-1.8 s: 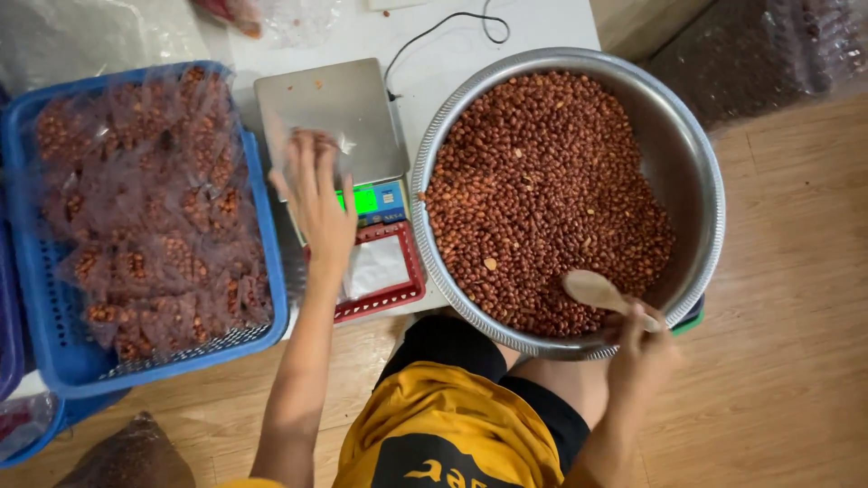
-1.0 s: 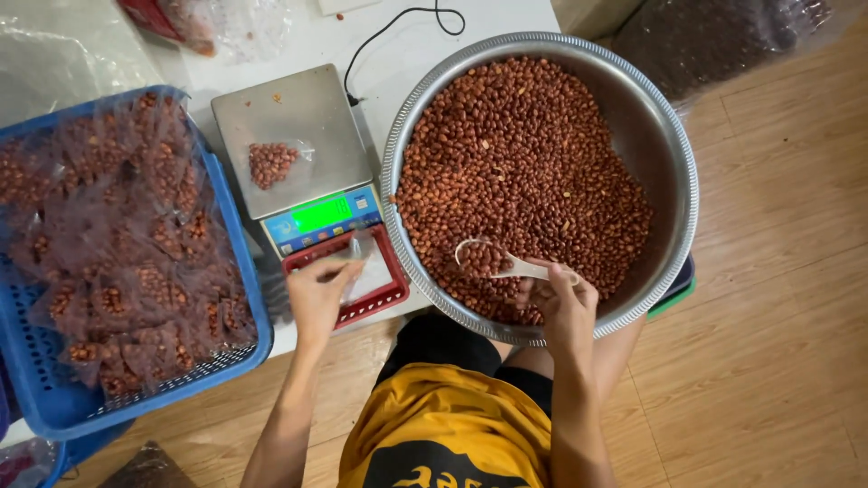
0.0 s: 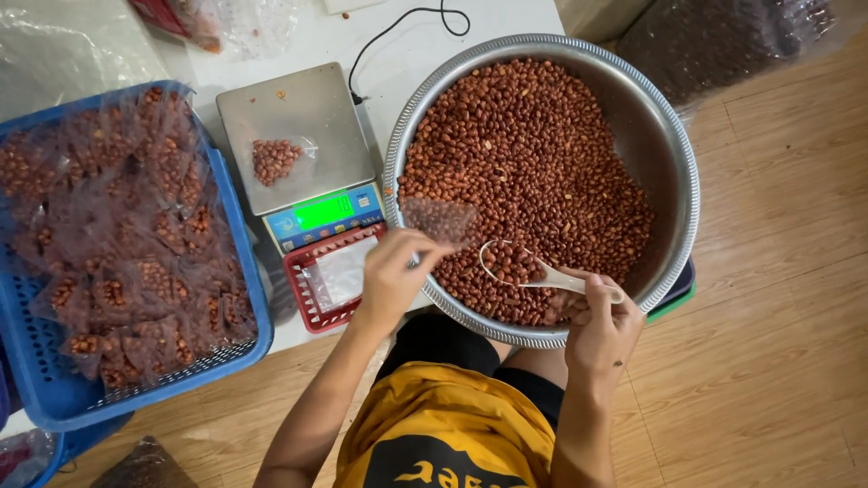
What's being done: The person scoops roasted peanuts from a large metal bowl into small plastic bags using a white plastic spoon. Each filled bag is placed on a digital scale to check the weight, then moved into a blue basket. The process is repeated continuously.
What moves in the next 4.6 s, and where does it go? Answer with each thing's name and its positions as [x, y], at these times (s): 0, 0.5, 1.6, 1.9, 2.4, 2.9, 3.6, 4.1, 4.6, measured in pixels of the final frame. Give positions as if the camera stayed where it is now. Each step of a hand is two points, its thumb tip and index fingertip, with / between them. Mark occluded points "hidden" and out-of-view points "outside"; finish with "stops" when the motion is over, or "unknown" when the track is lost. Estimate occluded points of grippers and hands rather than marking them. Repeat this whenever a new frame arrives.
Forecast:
white plastic spoon: [540, 274] [527, 259] [547, 275] [583, 253] [587, 255] [587, 264] [586, 276] [580, 280] [575, 247]
small clear peanut bag: [281, 160] [281, 160] [268, 154] [483, 273] [350, 191] [208, 114] hidden hidden hidden
small clear peanut bag: [437, 221] [446, 250] [322, 163] [322, 163] [300, 152] [169, 114] hidden hidden hidden
left hand: [450, 245]/[443, 253] [461, 246]/[432, 178] [301, 148]/[158, 152] [497, 298]/[467, 191] [324, 165]/[335, 166] [173, 101]/[144, 91] [301, 108]/[293, 84] [374, 99]/[350, 68] [374, 294]/[372, 265]
right hand: [605, 277]/[578, 270] [544, 293]/[545, 282] [590, 278]/[571, 272] [628, 294]/[612, 261] [624, 292]/[614, 266] [626, 292]/[612, 268] [622, 297]/[610, 277] [614, 297]/[604, 279] [598, 264]/[582, 245]

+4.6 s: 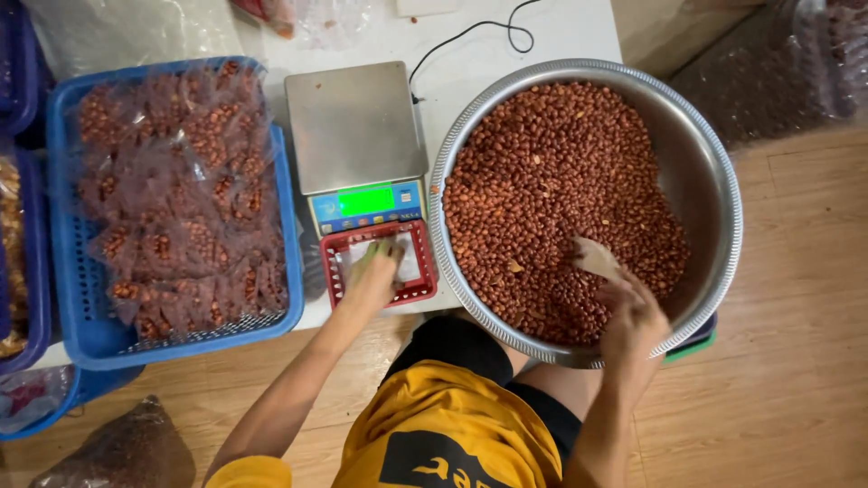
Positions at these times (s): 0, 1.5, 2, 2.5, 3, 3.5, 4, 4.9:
white plastic spoon: [608, 268] [629, 271] [572, 289] [567, 280] [568, 289] [597, 263] [610, 273] [626, 285]
small clear peanut bag: [382, 260] [410, 183] [351, 157] [351, 157] [351, 157] [351, 157] [345, 130] [503, 259]
small clear peanut bag: hidden hidden hidden [391, 255] [498, 240] [408, 228] [372, 163] [372, 163]
left hand: [396, 287]/[399, 259] [405, 179]/[413, 171] [405, 270]/[408, 248] [397, 263]/[395, 259] [523, 291]/[510, 279] [409, 207]/[408, 194] [376, 133]/[349, 105] [517, 242]/[521, 203]
right hand: [629, 288]/[615, 267] [643, 313]/[647, 288] [590, 297]/[575, 295] [612, 291]/[590, 279] [597, 290]/[574, 285] [608, 309]/[608, 278] [637, 308]/[631, 283] [654, 317]/[646, 295]

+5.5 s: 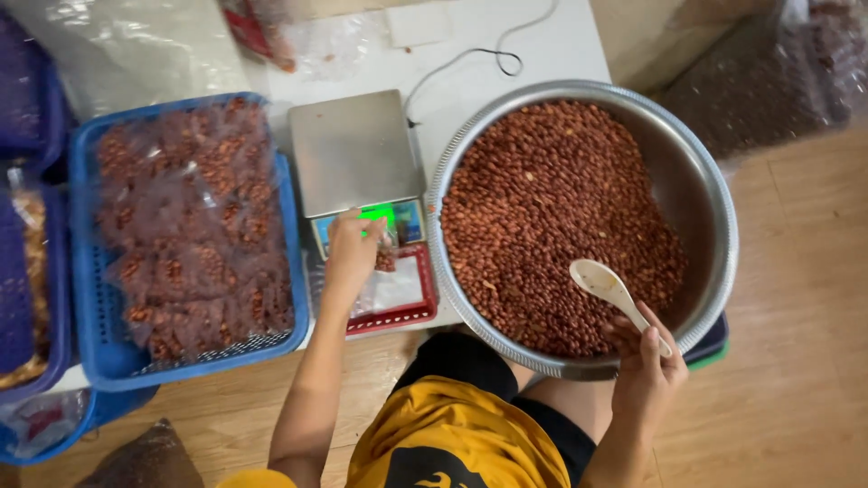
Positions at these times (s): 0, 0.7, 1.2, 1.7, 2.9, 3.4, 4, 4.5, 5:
white plastic spoon: [618, 297] [601, 290] [626, 289] [557, 289] [640, 305] [534, 286] [560, 305] [555, 290] [560, 302]
small clear peanut bag: hidden hidden hidden [388, 272] [340, 165] [328, 158] [328, 158] [328, 158] [325, 148]
small clear peanut bag: hidden hidden hidden hidden hidden hidden [457, 260] [472, 255] [366, 173]
left hand: [384, 220]/[387, 238] [186, 118]/[135, 123] [394, 300]/[401, 274] [401, 288]/[400, 288] [369, 176]/[373, 180] [395, 305]/[397, 289] [462, 280]/[449, 285] [484, 268]/[483, 222] [347, 160]/[353, 143]
right hand: [650, 327]/[641, 305] [632, 314]/[623, 295] [648, 296]/[646, 285] [599, 298]/[577, 288] [670, 322]/[659, 308] [571, 290]/[550, 285] [602, 308]/[583, 304] [576, 340]/[573, 314] [593, 309]/[575, 299]

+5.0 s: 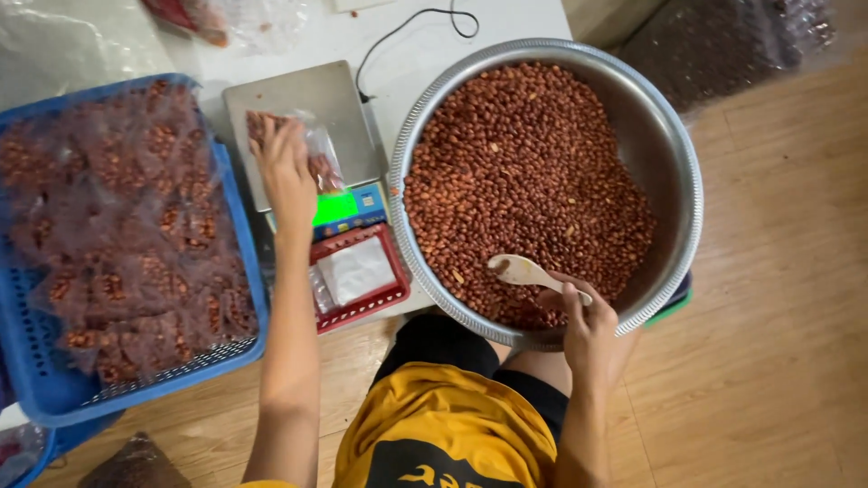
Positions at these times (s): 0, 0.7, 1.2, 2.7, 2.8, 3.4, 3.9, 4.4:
white plastic spoon: [537, 277] [588, 266] [600, 253] [566, 247] [543, 261] [546, 278] [547, 256] [512, 266]
small clear peanut bag: [269, 131] [475, 259] [407, 226] hidden hidden hidden hidden hidden
small clear peanut bag: hidden hidden hidden hidden hidden [362, 240] [472, 243] [297, 142]
left hand: [296, 143]/[302, 123] [485, 285]/[460, 185] [400, 194]/[418, 199] [383, 291]/[376, 280] [378, 289]/[375, 289] [385, 249]/[376, 254] [489, 268]/[483, 191] [335, 165]/[323, 158]
right hand: [571, 282]/[552, 273] [642, 295]/[614, 266] [631, 294]/[624, 265] [577, 263]/[571, 248] [560, 269]/[544, 262] [594, 285]/[570, 276] [570, 306]/[567, 277] [542, 265]/[519, 258]

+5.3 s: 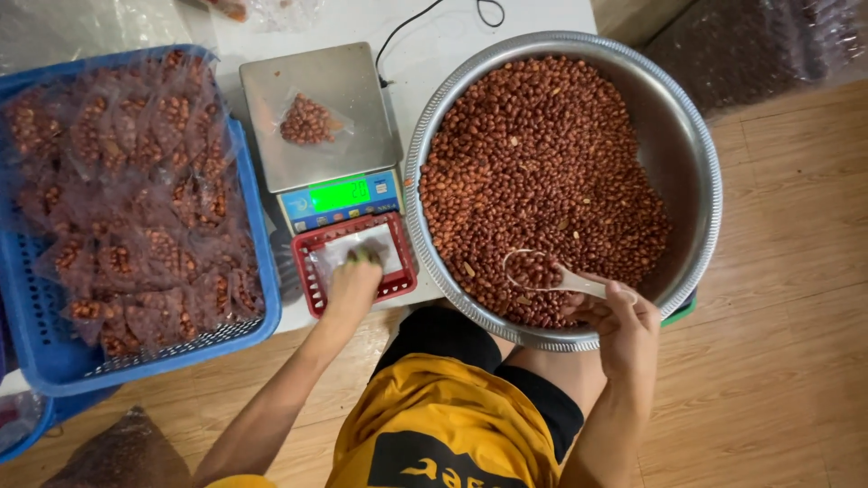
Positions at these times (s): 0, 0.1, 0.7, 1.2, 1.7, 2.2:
white plastic spoon: [563, 279] [562, 282] [542, 280] [552, 254] [593, 262] [586, 262]
small clear peanut bag: [311, 122] [311, 122] [311, 122] [311, 122] [302, 104] [350, 99]
small clear peanut bag: [355, 253] [356, 256] [426, 239] [402, 235] [330, 156] [330, 156]
left hand: [369, 278]/[371, 278] [370, 286]/[374, 282] [429, 254]/[421, 265] [394, 204]/[414, 203] [323, 112]/[331, 98] [378, 120]/[319, 42]
right hand: [615, 285]/[590, 274] [615, 289]/[589, 275] [599, 284]/[571, 274] [575, 307]/[568, 282] [633, 313]/[619, 276] [625, 300]/[611, 270]

